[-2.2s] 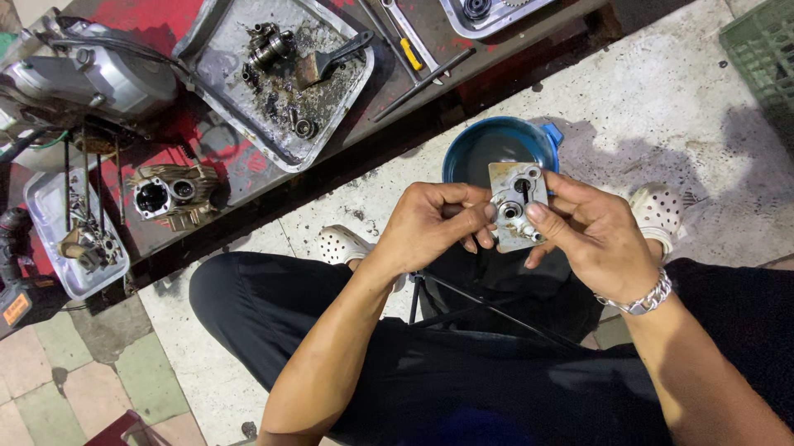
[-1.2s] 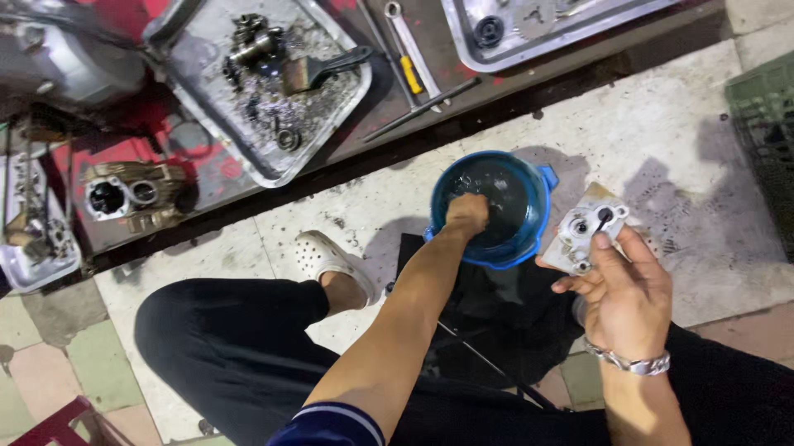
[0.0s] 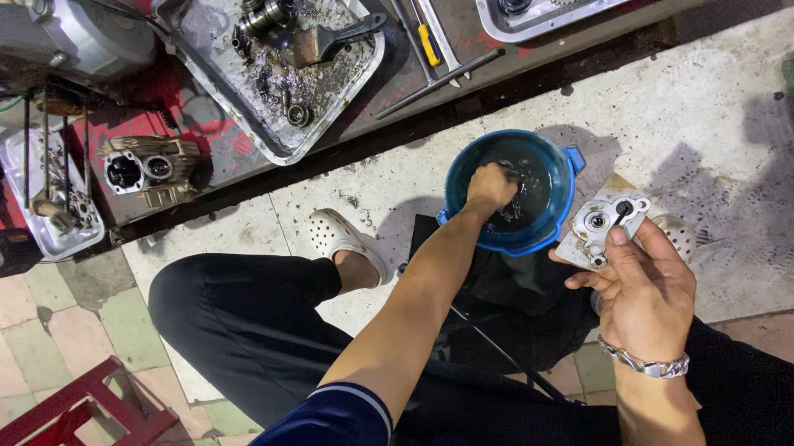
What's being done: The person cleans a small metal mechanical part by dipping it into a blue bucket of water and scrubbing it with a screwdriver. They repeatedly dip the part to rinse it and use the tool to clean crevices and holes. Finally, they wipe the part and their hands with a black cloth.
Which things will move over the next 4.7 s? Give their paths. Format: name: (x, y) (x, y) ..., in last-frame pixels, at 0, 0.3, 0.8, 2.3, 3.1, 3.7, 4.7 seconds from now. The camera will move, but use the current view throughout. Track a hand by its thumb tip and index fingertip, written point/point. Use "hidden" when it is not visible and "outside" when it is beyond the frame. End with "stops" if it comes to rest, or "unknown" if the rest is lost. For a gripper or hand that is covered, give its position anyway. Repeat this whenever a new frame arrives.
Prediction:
small silver metal pump housing: (602, 227) (600, 225) (598, 228) (601, 193) (615, 199) (662, 196) (683, 187)
left hand: (512, 182)/(503, 180) (509, 192)/(499, 183) (499, 189)/(501, 186) (488, 169)/(493, 164) (466, 169)/(433, 165) (634, 92)/(568, 88) (649, 38)/outside
right hand: (616, 233)/(609, 208) (613, 230)/(606, 210) (611, 231)/(602, 211) (633, 207)/(623, 194) (642, 199)/(618, 185) (689, 191)/(651, 173) (723, 184)/(673, 160)

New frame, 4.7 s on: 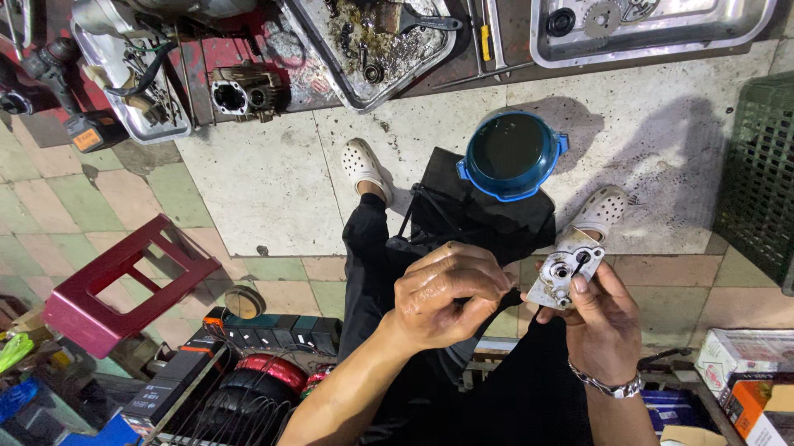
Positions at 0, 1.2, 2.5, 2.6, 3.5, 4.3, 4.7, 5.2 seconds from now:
small silver metal pump housing: (566, 270) (579, 63) hidden hidden hidden hidden hidden hidden
black cloth: (484, 217) (484, 217) (484, 217) (484, 217) (534, 222) (526, 220) (523, 219) (516, 217)
left hand: (506, 281)/(492, 285) (406, 192)/(489, 197) (435, 205)/(459, 211) (436, 205)/(458, 213) (474, 219)/(490, 225) (496, 283)/(484, 265) (468, 230)/(486, 240) (478, 245)/(474, 238)
right hand: (579, 279)/(572, 248) (590, 55)/(593, 51) (522, 214)/(549, 202) (520, 208)/(541, 195) (485, 259)/(478, 258) (472, 252)/(475, 246) (475, 254)/(476, 244) (458, 246)/(454, 252)

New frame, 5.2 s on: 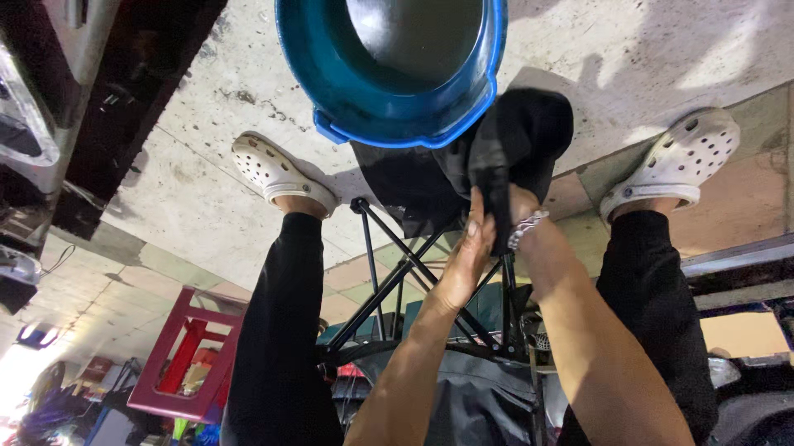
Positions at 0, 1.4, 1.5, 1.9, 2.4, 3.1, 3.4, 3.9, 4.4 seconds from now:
black cloth: (474, 161) (473, 172) (466, 164) (485, 146) (483, 149) (502, 171) (492, 156) (481, 169) (511, 178)
left hand: (463, 221)/(471, 192) (432, 185)/(491, 168) (436, 189)/(490, 168) (393, 221)/(458, 181) (411, 212)/(469, 174) (407, 209)/(495, 187) (511, 246)/(504, 216) (505, 214)/(510, 188) (499, 240)/(516, 219)
right hand: (480, 190)/(481, 198) (502, 190)/(496, 169) (498, 189)/(498, 166) (520, 164)/(514, 154) (496, 180)/(498, 179) (509, 197)/(500, 191) (503, 193)/(502, 189) (493, 215)/(483, 192) (506, 244)/(493, 229)

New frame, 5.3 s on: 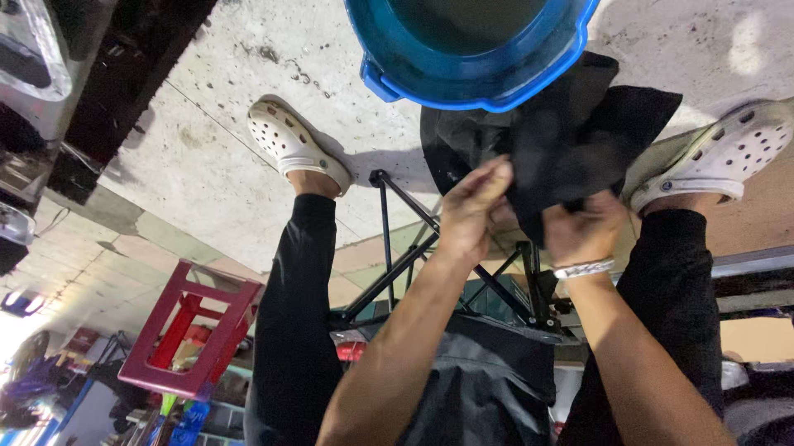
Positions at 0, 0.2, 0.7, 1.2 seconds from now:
black cloth: (546, 142) (550, 153) (552, 158) (530, 157)
left hand: (498, 181)/(504, 165) (418, 187)/(496, 166) (475, 233)/(484, 232) (540, 278)/(550, 216)
right hand: (550, 198)/(559, 184) (616, 181)/(593, 158) (609, 189)/(570, 170) (522, 215)/(539, 186)

